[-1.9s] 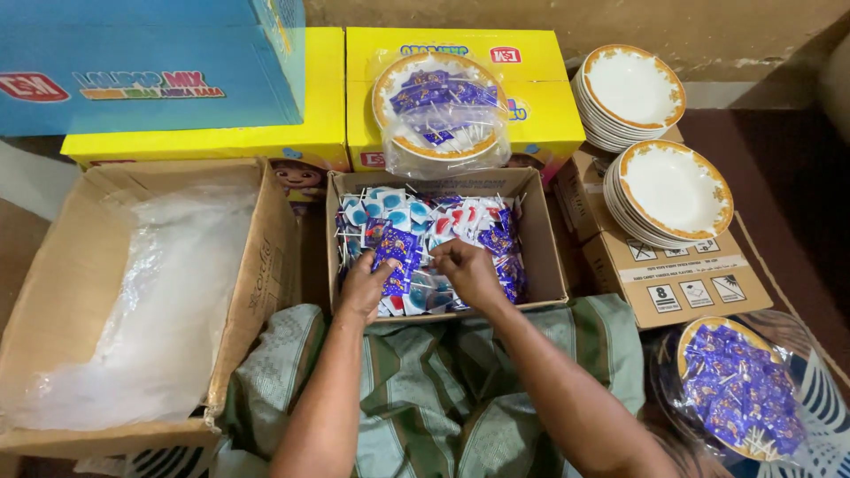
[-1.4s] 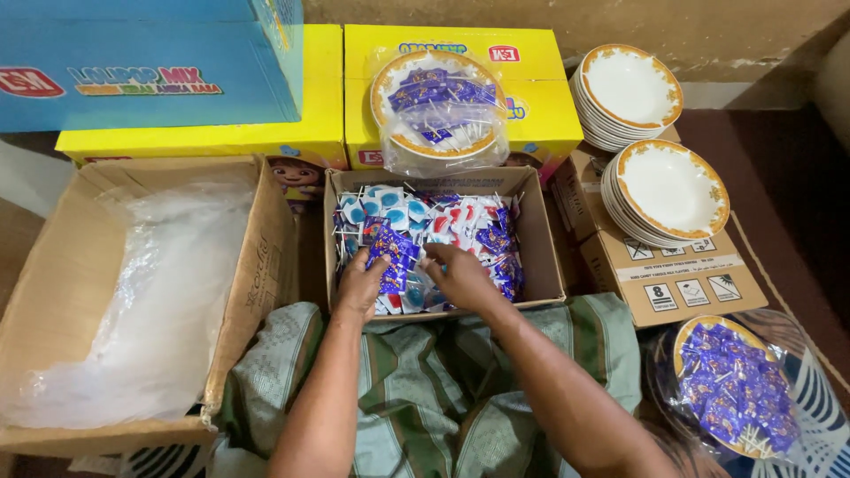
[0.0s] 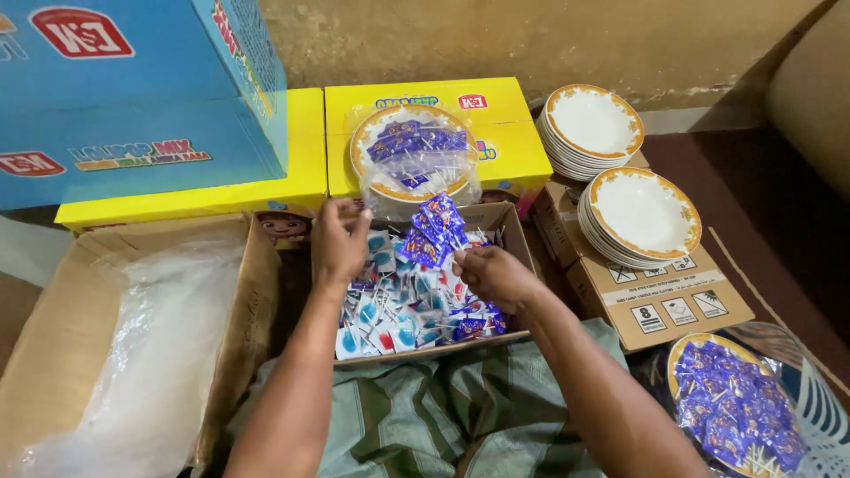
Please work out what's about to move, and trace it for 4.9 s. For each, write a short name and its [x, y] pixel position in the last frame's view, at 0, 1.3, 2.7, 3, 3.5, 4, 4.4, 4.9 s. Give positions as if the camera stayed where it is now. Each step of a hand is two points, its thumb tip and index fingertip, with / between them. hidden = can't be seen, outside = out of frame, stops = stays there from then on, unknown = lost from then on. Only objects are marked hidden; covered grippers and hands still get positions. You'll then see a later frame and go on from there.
bunch of purple lollipops: [433, 230] [388, 145] hidden hidden hidden hidden hidden hidden
left hand: [371, 213]/[353, 205] [377, 180]/[369, 173] [405, 311]/[394, 312] [412, 302]/[408, 309] [403, 303]/[402, 296] [411, 311]/[396, 294] [379, 300]/[378, 286] [384, 295]/[379, 291]
right hand: [457, 252]/[457, 274] [392, 200]/[394, 182] [466, 291]/[467, 291] [473, 274]/[470, 275] [428, 319]/[426, 324] [427, 317]/[432, 325] [420, 326]/[426, 338] [416, 317]/[425, 324]

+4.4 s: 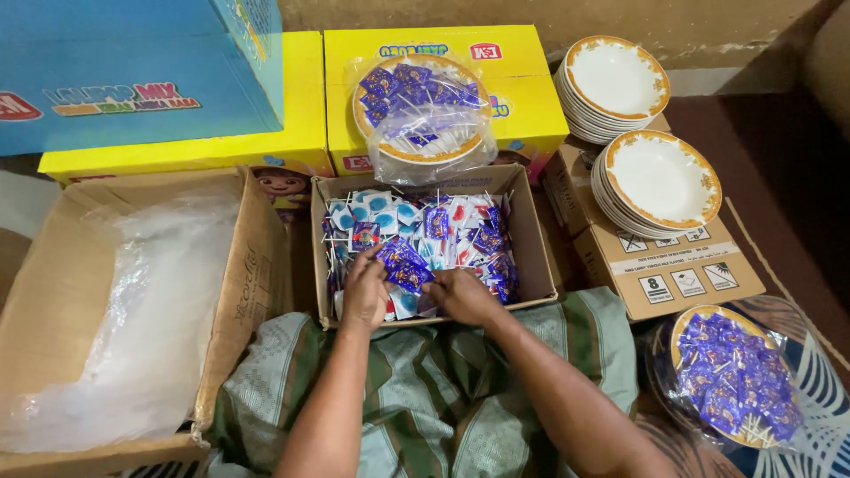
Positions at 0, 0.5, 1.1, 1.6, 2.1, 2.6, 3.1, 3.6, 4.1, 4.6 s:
bunch of purple lollipops: [404, 263] [402, 265] [382, 261] [385, 263] [402, 264] [398, 264] [393, 260] [398, 265] [385, 255] [393, 258]
left hand: [380, 263]/[379, 248] [385, 257]/[380, 253] [387, 253]/[372, 254] [384, 259]/[368, 255] [398, 266]/[383, 249] [395, 263]/[378, 251] [394, 262]/[377, 251] [401, 267]/[385, 252] [385, 256]/[367, 250] [393, 259]/[373, 247]
right hand: [422, 290]/[428, 303] [418, 281]/[427, 288] [412, 261]/[412, 270] [452, 235]/[456, 235] [420, 254]/[406, 222] [475, 291]/[470, 279] [471, 235]/[474, 229] [415, 259]/[412, 225] [404, 269]/[401, 285] [407, 281]/[409, 296]

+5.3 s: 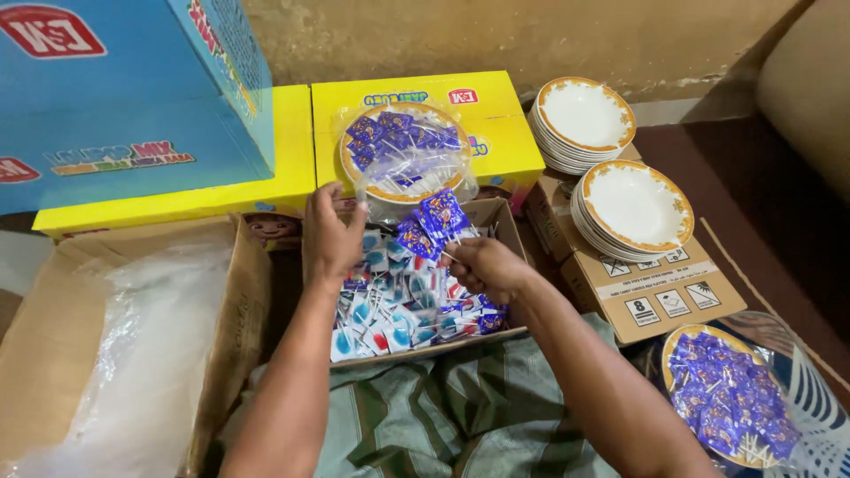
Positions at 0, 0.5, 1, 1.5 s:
bunch of purple lollipops: [432, 223] [419, 164] [414, 152] [414, 154]
left hand: [364, 206]/[340, 187] [365, 179]/[361, 176] [366, 188]/[361, 180] [369, 187]/[362, 182]
right hand: [450, 244]/[450, 261] [422, 174]/[418, 184] [421, 143]/[422, 145] [400, 190]/[415, 173]

